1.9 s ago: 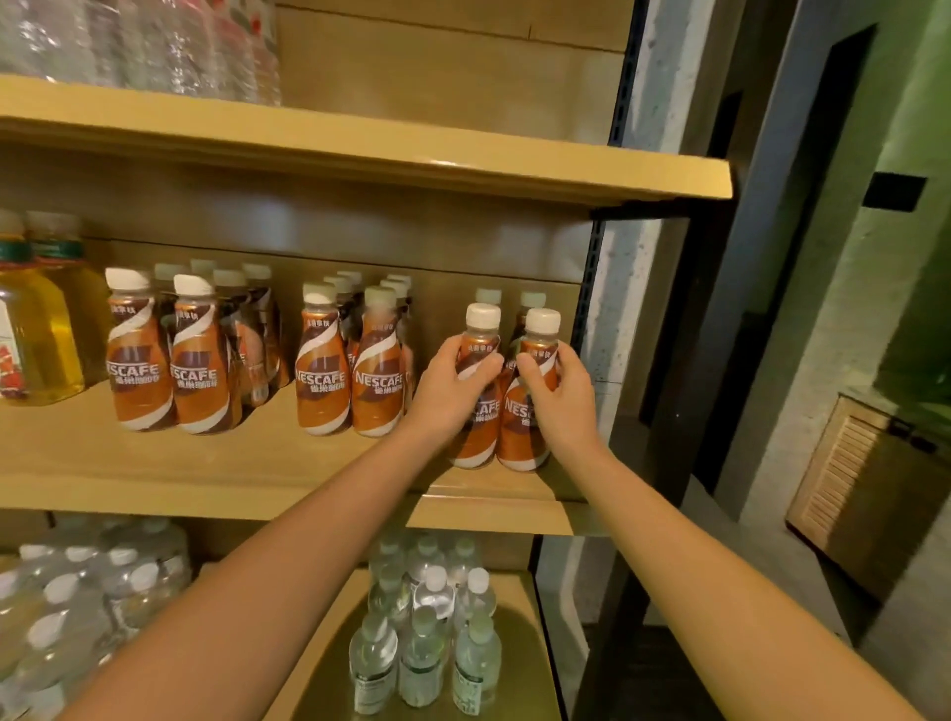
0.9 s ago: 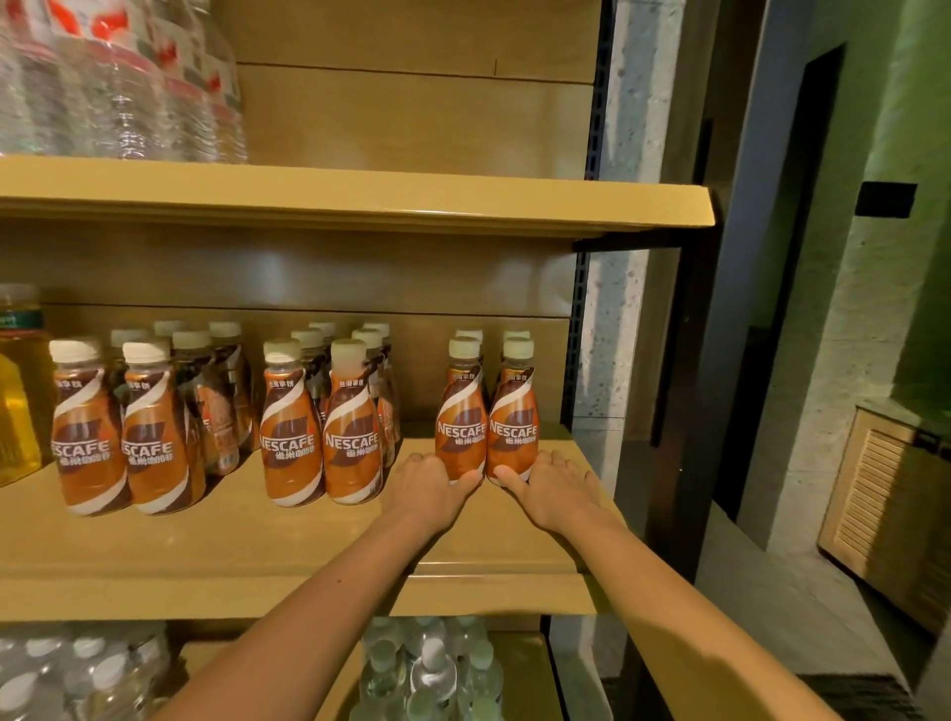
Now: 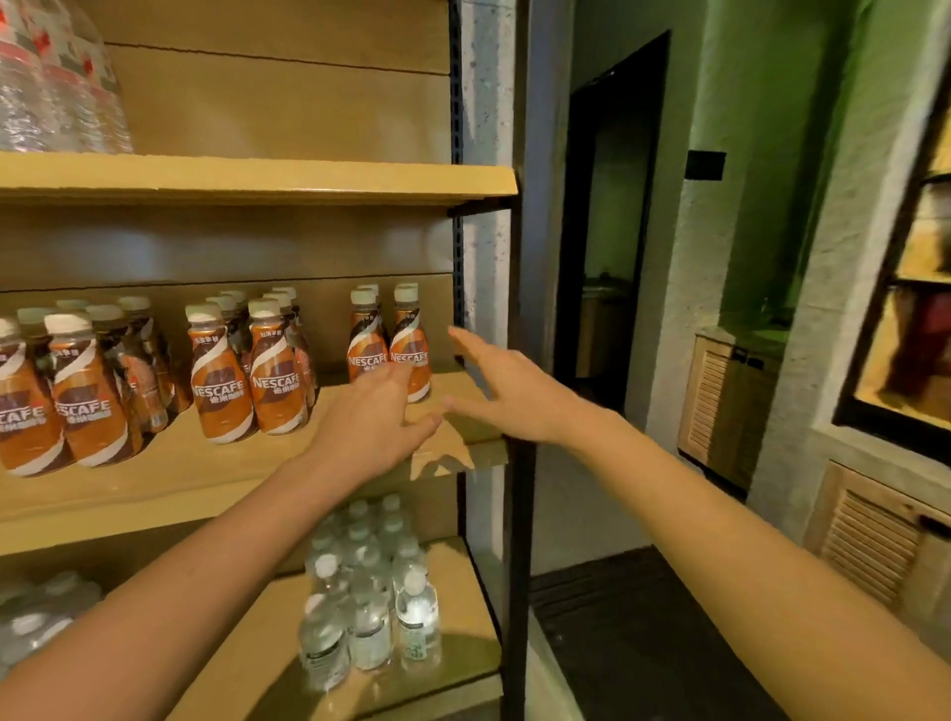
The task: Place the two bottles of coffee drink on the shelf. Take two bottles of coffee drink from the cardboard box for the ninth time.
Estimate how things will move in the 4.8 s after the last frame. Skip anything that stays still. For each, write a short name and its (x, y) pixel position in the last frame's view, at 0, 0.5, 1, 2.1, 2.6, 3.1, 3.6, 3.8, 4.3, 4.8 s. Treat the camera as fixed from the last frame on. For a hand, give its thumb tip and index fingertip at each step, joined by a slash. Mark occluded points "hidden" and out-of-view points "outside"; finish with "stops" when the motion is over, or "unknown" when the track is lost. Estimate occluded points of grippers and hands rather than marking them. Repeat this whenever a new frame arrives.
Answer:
left hand: (449, 404)/(421, 350) (950, 475)/(909, 417) outside outside outside outside outside outside outside outside
right hand: (436, 397)/(441, 325) outside outside outside outside outside outside outside outside outside

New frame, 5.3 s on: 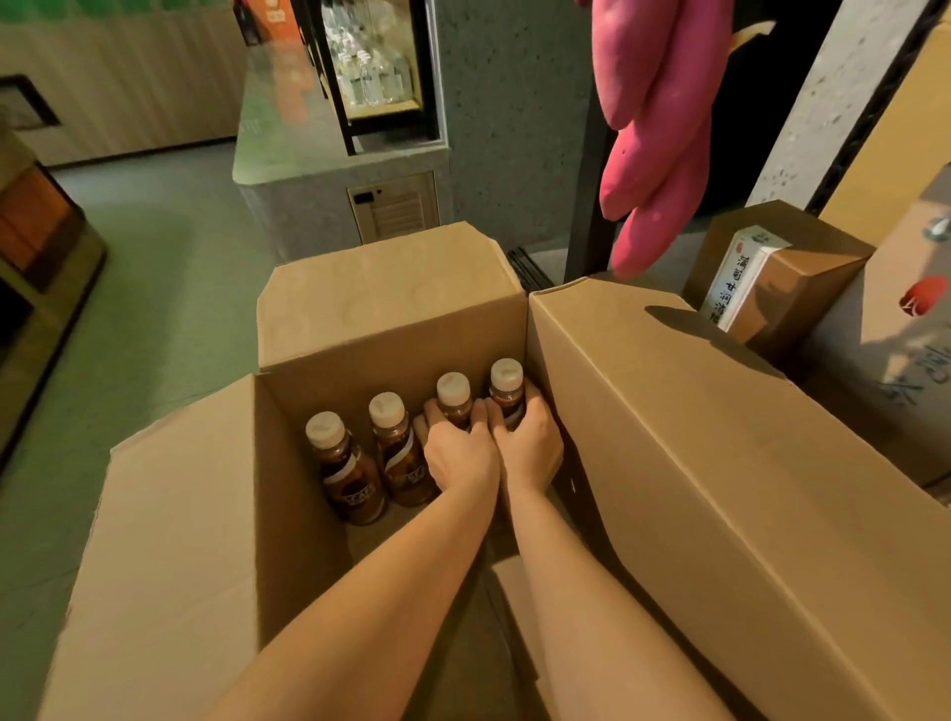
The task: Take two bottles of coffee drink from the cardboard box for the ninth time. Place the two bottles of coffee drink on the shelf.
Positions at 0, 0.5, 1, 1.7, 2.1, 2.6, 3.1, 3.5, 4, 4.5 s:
Nescafe coffee bottle: (456, 419) (446, 413) (50, 242) outside outside outside outside outside outside outside
Nescafe coffee bottle: (508, 406) (504, 399) (180, 122) outside outside outside outside outside outside outside
left hand: (473, 400)/(431, 396) (470, 395)/(445, 377) (117, 132)/(130, 143) outside outside outside outside outside outside outside
right hand: (492, 399)/(522, 380) (488, 389)/(513, 358) (97, 5)/(182, 9) outside outside outside outside outside outside outside

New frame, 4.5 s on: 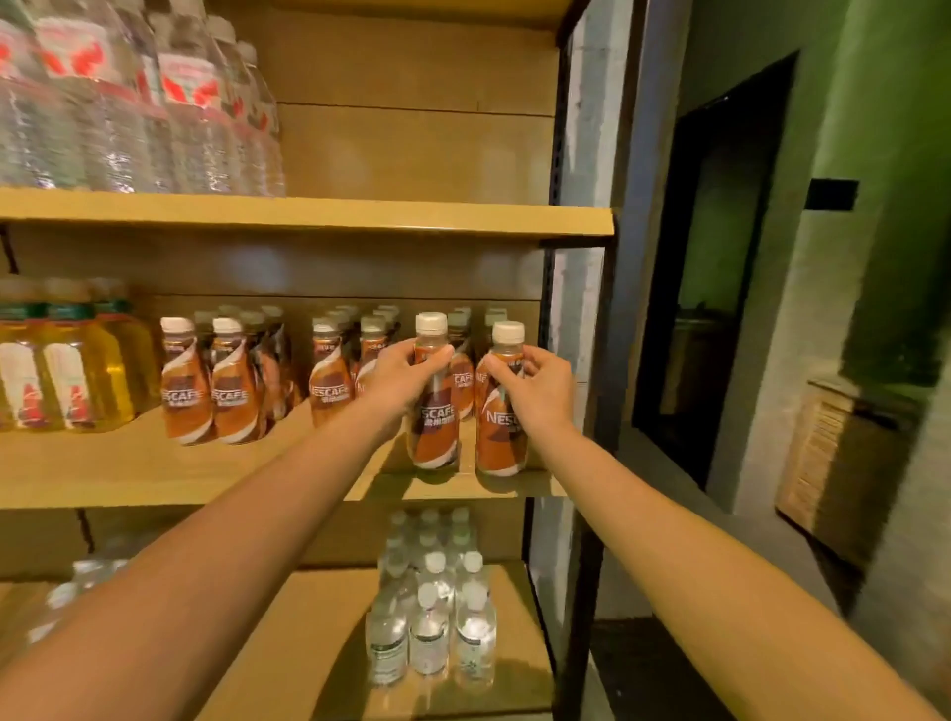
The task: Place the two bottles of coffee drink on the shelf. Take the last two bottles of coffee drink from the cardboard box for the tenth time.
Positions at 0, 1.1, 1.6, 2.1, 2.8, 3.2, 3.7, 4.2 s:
Nescafe coffee bottle: (432, 394) (448, 387) (456, 383) (460, 374) (449, 370) (449, 370) hidden hidden
Nescafe coffee bottle: (502, 401) (491, 387) (497, 380) (500, 374) (488, 370) (488, 370) hidden hidden
left hand: (452, 346)/(446, 341) (460, 432)/(443, 425) (467, 424)/(448, 427) (472, 416)/(457, 412) (460, 411)/(427, 399) (540, 465)/(511, 417) outside unknown
right hand: (486, 356)/(499, 350) (478, 432)/(501, 418) (482, 425)/(512, 415) (484, 419)/(505, 411) (482, 429)/(521, 402) (539, 467)/(566, 437) outside unknown

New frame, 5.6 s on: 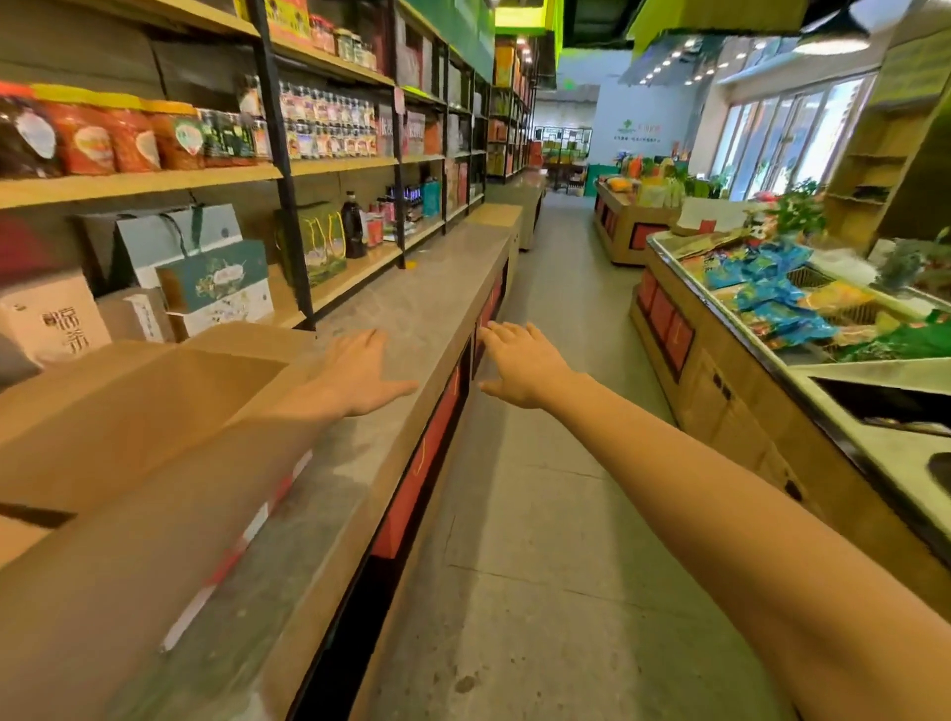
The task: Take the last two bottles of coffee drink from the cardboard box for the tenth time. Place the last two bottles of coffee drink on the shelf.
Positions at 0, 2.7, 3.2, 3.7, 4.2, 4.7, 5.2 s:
Nescafe coffee bottle: hidden hidden hidden (53, 407) outside hidden hidden
Nescafe coffee bottle: hidden (90, 575) (80, 535) (30, 373) outside hidden hidden
right hand: (478, 381)/(482, 323) (98, 567)/(44, 596) (81, 533)/(32, 550) (10, 364)/outside outside unknown

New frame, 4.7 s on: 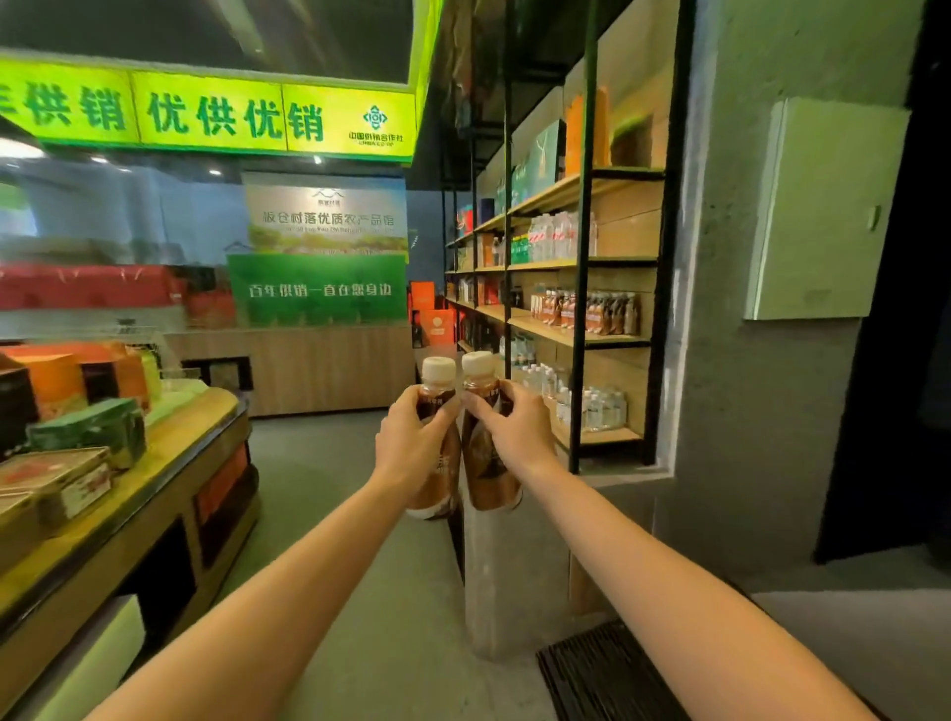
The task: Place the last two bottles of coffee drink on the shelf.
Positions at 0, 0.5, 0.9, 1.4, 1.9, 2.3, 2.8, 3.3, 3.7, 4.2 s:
Nescafe coffee bottle: (434, 439) (409, 356) (395, 333) (429, 323) (477, 313) (533, 307) (565, 311) (575, 313) (580, 315) (588, 316)
Nescafe coffee bottle: (487, 431) (437, 348) (423, 334) (449, 324) (490, 313) (543, 311) (573, 313) (580, 314) (588, 317) (597, 319)
left hand: (456, 393)/(449, 399) (418, 334)/(416, 336) (403, 316)/(402, 318) (436, 309)/(436, 310) (484, 302)/(484, 302) (537, 297)/(541, 297) (568, 300)/(573, 299) (576, 305)/(582, 302) (572, 327)/(584, 321) (580, 329)/(591, 323)
right hand: (463, 386)/(466, 387) (425, 328)/(427, 329) (417, 318)/(419, 320) (444, 309)/(447, 312) (487, 302)/(491, 304) (540, 298)/(550, 301) (572, 300)/(580, 302) (574, 308)/(591, 305) (572, 326)/(592, 325) (579, 325)/(600, 328)

